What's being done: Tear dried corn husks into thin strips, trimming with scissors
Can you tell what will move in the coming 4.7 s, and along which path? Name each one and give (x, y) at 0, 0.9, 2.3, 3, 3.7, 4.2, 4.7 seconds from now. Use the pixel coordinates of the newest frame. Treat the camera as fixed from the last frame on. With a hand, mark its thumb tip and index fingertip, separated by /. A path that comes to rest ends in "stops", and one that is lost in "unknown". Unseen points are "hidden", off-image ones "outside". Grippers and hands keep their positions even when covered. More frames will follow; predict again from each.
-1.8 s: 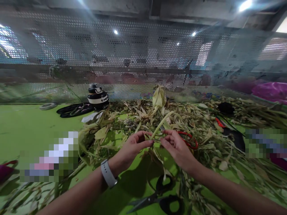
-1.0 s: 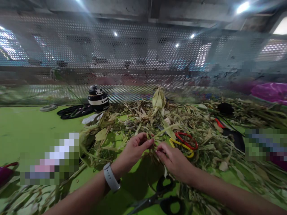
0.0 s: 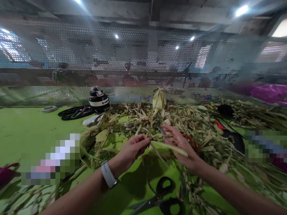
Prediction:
braided corn husk strips: (155, 144) (156, 143) (172, 168) (169, 167) (162, 151) (156, 144) (156, 141)
left hand: (153, 140)/(151, 143) (155, 141)/(152, 141) (176, 182)/(171, 194) (173, 175)/(171, 181) (163, 152)/(160, 153) (157, 144)/(153, 142) (154, 139)/(151, 140)
right hand: (164, 139)/(161, 128) (159, 146)/(162, 152) (162, 137)/(165, 144) (162, 137)/(161, 150) (168, 134)/(168, 136) (161, 145)/(162, 149) (167, 142)/(166, 139)

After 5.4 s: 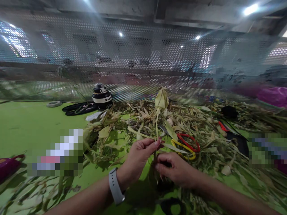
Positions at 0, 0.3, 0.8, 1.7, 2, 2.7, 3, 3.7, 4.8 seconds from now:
braided corn husk strips: (158, 144) (156, 143) (166, 151) (149, 144) (151, 142) (162, 155) (164, 156) (158, 150) (158, 142)
left hand: (162, 142)/(164, 143) (161, 142)/(160, 141) (167, 150)/(162, 164) (157, 140)/(153, 144) (155, 138)/(157, 143) (164, 157)/(165, 164) (168, 162)/(165, 172) (161, 149)/(161, 157) (158, 141)/(158, 141)
right hand: (154, 167)/(162, 174) (153, 173)/(163, 183) (169, 133)/(167, 140) (161, 156)/(169, 162) (163, 158)/(168, 163) (163, 143)/(160, 143) (161, 148)/(163, 149) (166, 139)/(174, 153) (159, 146)/(157, 152)

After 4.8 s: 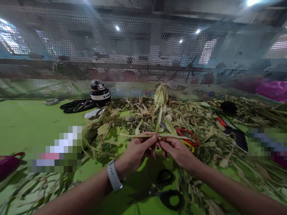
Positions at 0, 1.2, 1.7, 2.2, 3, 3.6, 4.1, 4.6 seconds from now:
braided corn husk strips: (157, 137) (157, 142) (161, 154) (163, 154) (155, 136) (155, 133) (154, 135) (152, 134)
left hand: (158, 136)/(158, 137) (159, 140)/(159, 143) (168, 161)/(167, 167) (167, 157)/(166, 167) (156, 135)/(157, 135) (153, 135)/(154, 129) (156, 136)/(152, 133) (152, 133)/(153, 133)
right hand: (158, 142)/(157, 147) (170, 137)/(161, 132) (160, 148)/(158, 147) (162, 139)/(160, 141) (173, 124)/(172, 132) unknown

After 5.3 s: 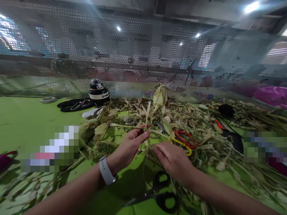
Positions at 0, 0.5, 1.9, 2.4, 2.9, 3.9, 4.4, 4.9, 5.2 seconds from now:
braided corn husk strips: (148, 134) (156, 139) (149, 138) (157, 139) (159, 141) (153, 142) (150, 135) (155, 140) (157, 139)
left hand: (150, 132)/(151, 127) (153, 144)/(162, 139) (150, 134)/(148, 132) (156, 143)/(158, 138) (159, 143)/(157, 140) (153, 137)/(150, 137) (149, 133)/(146, 134) (156, 143)/(155, 143) (155, 144)/(159, 142)
right hand: (155, 150)/(154, 153) (163, 136)/(164, 140) (157, 145)/(156, 144) (162, 138)/(160, 141) (161, 139)/(160, 142) (159, 150)/(157, 149) (160, 154)/(153, 148) (163, 148)/(156, 142) (164, 136)/(163, 144)

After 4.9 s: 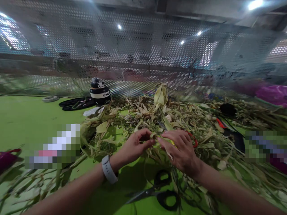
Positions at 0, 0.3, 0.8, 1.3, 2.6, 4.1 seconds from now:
braided corn husk strips: (156, 139) (158, 138) (153, 137) (157, 140) (158, 142) (162, 154)
left hand: (157, 141)/(156, 141) (156, 143)/(161, 141) (153, 135)/(152, 135) (156, 139)/(150, 136) (157, 142)/(151, 140) (164, 155)/(164, 161)
right hand: (164, 147)/(157, 141) (166, 135)/(164, 142) (167, 134)/(167, 128) (160, 142)/(160, 144) unknown

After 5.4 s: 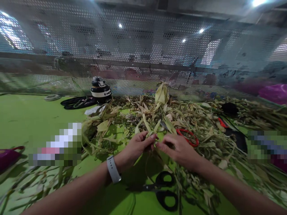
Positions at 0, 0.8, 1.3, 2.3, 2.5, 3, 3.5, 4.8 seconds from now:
braided corn husk strips: (152, 139) (153, 137) (153, 137) (162, 145) (162, 144) (155, 139) (153, 135) (155, 136)
left hand: (158, 137)/(155, 142) (156, 134)/(158, 134) (159, 135)/(160, 137) (163, 144)/(163, 153) (162, 143)/(161, 153) (156, 137)/(156, 141) (152, 132)/(156, 136) (155, 134)/(156, 137)
right hand: (160, 143)/(165, 148) (157, 145)/(160, 150) (152, 153)/(156, 157) (167, 130)/(162, 133) (168, 128)/(162, 132) (159, 142)/(163, 153) (163, 138)/(165, 147) unknown

